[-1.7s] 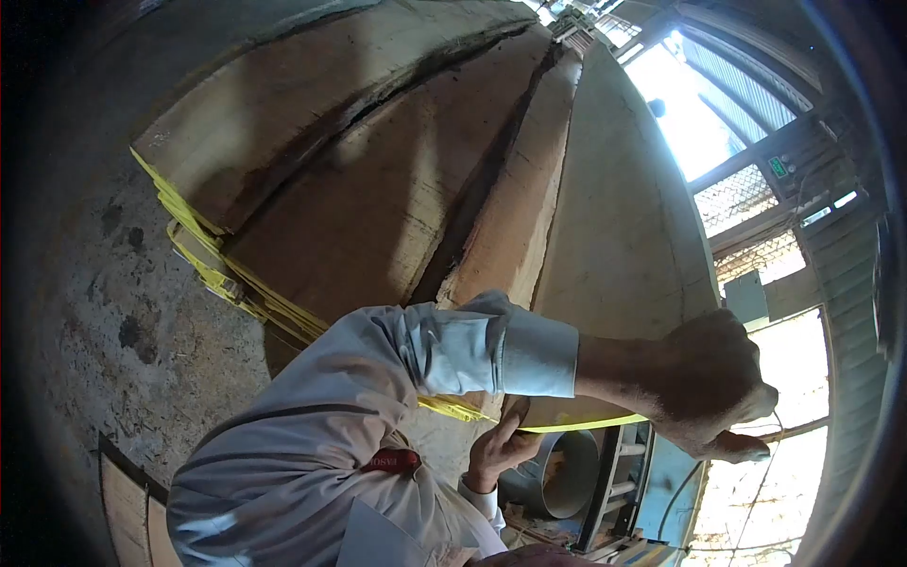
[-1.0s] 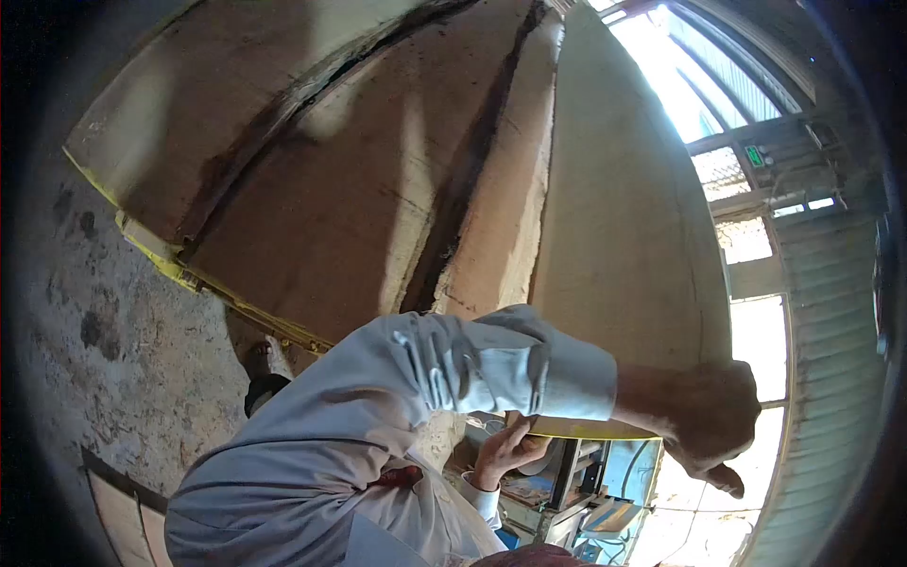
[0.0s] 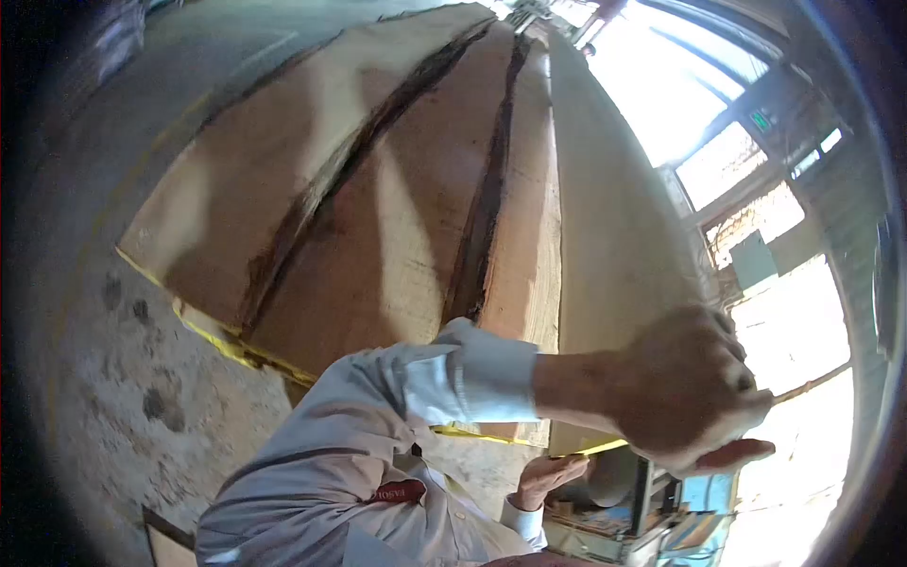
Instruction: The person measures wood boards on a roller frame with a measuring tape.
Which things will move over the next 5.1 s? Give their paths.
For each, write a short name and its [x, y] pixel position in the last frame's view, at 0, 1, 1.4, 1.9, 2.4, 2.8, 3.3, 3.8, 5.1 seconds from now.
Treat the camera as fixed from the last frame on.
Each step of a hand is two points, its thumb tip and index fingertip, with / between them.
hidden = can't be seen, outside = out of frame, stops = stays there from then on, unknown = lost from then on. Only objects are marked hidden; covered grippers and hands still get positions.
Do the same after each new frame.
long wooden plank with yellow end: [612, 234] [637, 322] [611, 308] [603, 312] [616, 351] [628, 358] [606, 361] [589, 437] [623, 393]
left hand: [752, 452]/[710, 425] [464, 466]/[506, 422] [481, 472]/[516, 425] [514, 427]/[510, 414] [499, 428]/[504, 429] [519, 443]/[509, 438] [501, 522]/[492, 511] [505, 494]/[510, 482] [469, 498]/[469, 476]
right hand: [561, 453]/[585, 449] [674, 452]/[666, 420] [650, 415]/[631, 404] [632, 416]/[616, 406] [626, 426]/[609, 412] [628, 435]/[610, 429] [593, 492]/[584, 477] [603, 508]/[593, 495] [585, 512]/[563, 498]

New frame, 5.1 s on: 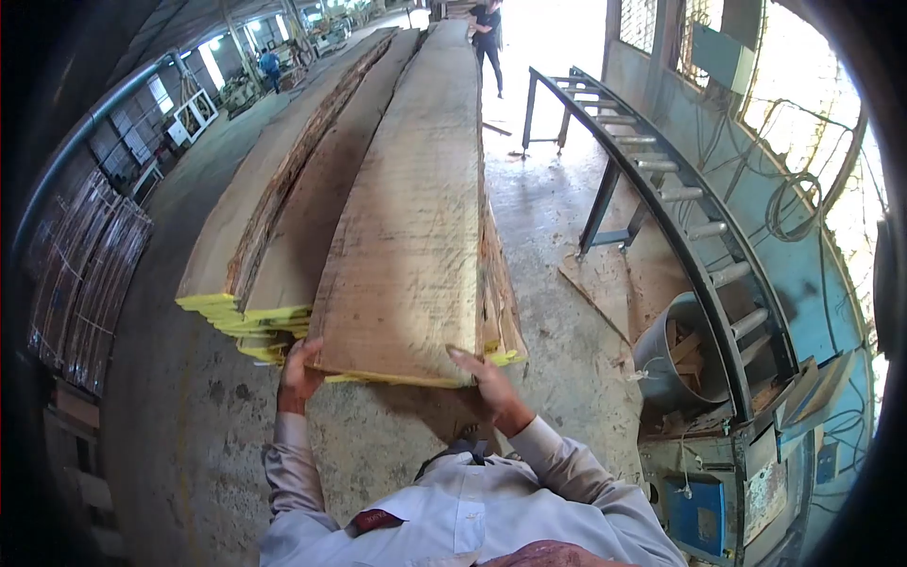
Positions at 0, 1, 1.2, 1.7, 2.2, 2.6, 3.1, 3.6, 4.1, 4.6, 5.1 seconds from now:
long wooden plank with yellow end: [418, 206] [397, 200] [391, 199] [309, 180] [218, 84] [298, 131] [255, 272] [234, 476] [442, 470] [622, 508] [592, 494]
left hand: [314, 338]/[329, 329] [280, 347]/[289, 338] [272, 347]/[283, 333] [216, 371]/[233, 358] [94, 359]/[121, 364] outside unknown
right hand: [456, 352]/[444, 346] [405, 380]/[394, 380] [409, 387]/[399, 384] [457, 451]/[407, 407] unknown

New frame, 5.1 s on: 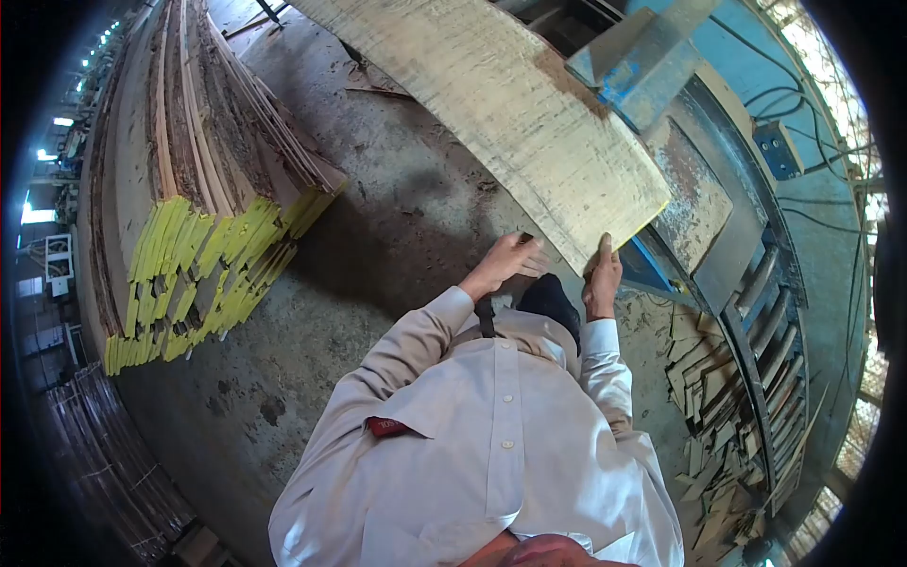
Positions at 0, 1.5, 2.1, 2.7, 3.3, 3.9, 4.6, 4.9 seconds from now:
long wooden plank with yellow end: [496, 99] [406, 23] [484, 55] [426, 18] [442, 25] [524, 69] [495, 36] [506, 31]
left hand: [542, 240]/[542, 246] [412, 74]/[419, 83] [434, 74]/[436, 85] [458, 76]/[459, 87] [460, 76]/[463, 80] [493, 88]/[494, 97] [524, 99]/[524, 102] [526, 97]/[526, 102]
right hand: [609, 236]/[599, 250] [608, 226]/[604, 236] [624, 225]/[601, 234] [611, 196]/[611, 212] [615, 184]/[614, 184] [627, 196]/[608, 205] [628, 173]/[622, 174] [639, 143]/[645, 139]

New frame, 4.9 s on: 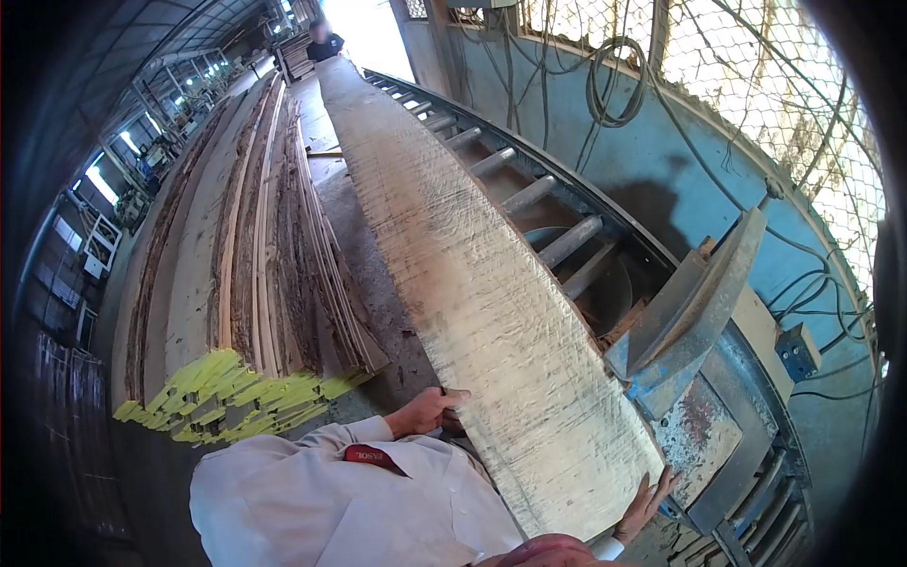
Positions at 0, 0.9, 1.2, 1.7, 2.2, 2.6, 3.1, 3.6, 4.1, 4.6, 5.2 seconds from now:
long wooden plank with yellow end: [468, 269] [495, 272] [486, 245] [539, 231] [482, 224] [528, 254] [616, 299] [634, 310] [553, 261] [569, 253] [486, 260]
left hand: [466, 396]/[473, 397] [515, 307]/[511, 328] [527, 294]/[532, 286] [459, 296]/[482, 308] [469, 277]/[494, 275] [511, 316]/[527, 308] unknown
right hand: [653, 481]/[673, 466] [626, 522]/[643, 499] [696, 516]/[705, 496] [759, 533]/[759, 509] [673, 451]/[688, 439] [625, 370]/[642, 363] [625, 387]/[649, 351] [633, 383]/[662, 351] [619, 412]/[639, 366] [629, 393]/[647, 351] [567, 398]/[572, 381]

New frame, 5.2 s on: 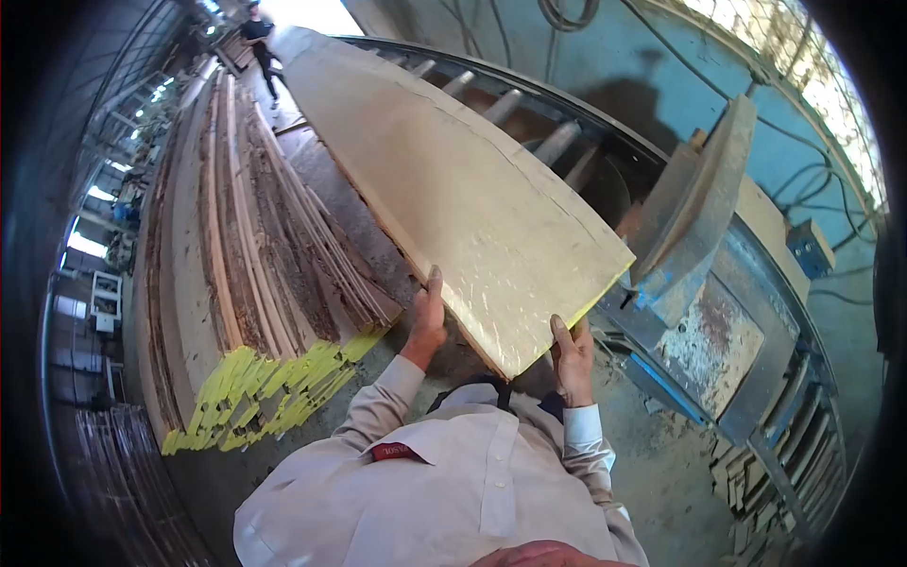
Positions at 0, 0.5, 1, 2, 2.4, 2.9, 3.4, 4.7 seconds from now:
long wooden plank with yellow end: [446, 191] [450, 206] [474, 230] [480, 247] [478, 243] [498, 259] [593, 310] [663, 334]
left hand: [430, 274]/[442, 280] [451, 297]/[456, 304] [481, 302]/[487, 304] [525, 297]/[522, 296] [525, 297]/[524, 298] [534, 337]/[533, 334] [626, 416]/[629, 414] [684, 441]/[679, 434]
right hand: [556, 321]/[561, 301] [542, 339]/[543, 332] [563, 361]/[560, 354] [597, 354]/[593, 347] [586, 357]/[579, 349] [591, 394]/[583, 387] [673, 452]/[667, 441] [720, 468]/[710, 463]

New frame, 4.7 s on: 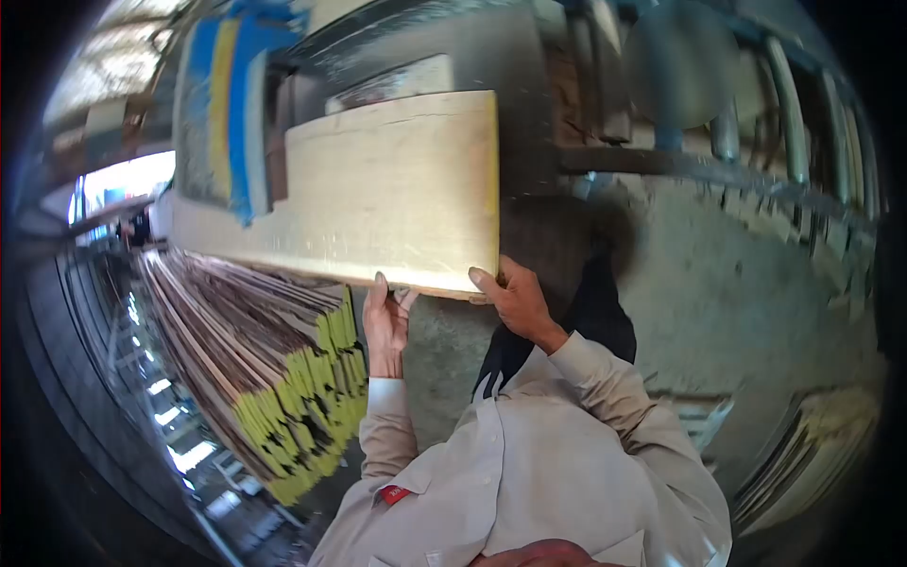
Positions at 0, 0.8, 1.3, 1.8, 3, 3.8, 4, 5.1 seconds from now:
long wooden plank with yellow end: [333, 191] [357, 189] [355, 204] stops
white and red tape measure: hidden hidden hidden hidden [762, 329] [592, 313] [589, 318] [559, 245]
left hand: [380, 277]/[390, 267] [430, 297]/[453, 301] [525, 347]/[523, 354] [663, 355]/[656, 360] [736, 319]/[730, 311] [588, 328]/[575, 303] [588, 331]/[574, 319] [523, 246]/[511, 250]
right hand: [480, 270]/[484, 266] [629, 336]/[634, 329] [656, 386]/[659, 367] [668, 372]/[667, 359] [750, 337]/[756, 314] [589, 331]/[590, 281] [580, 335]/[586, 286] [543, 255]/[529, 242]

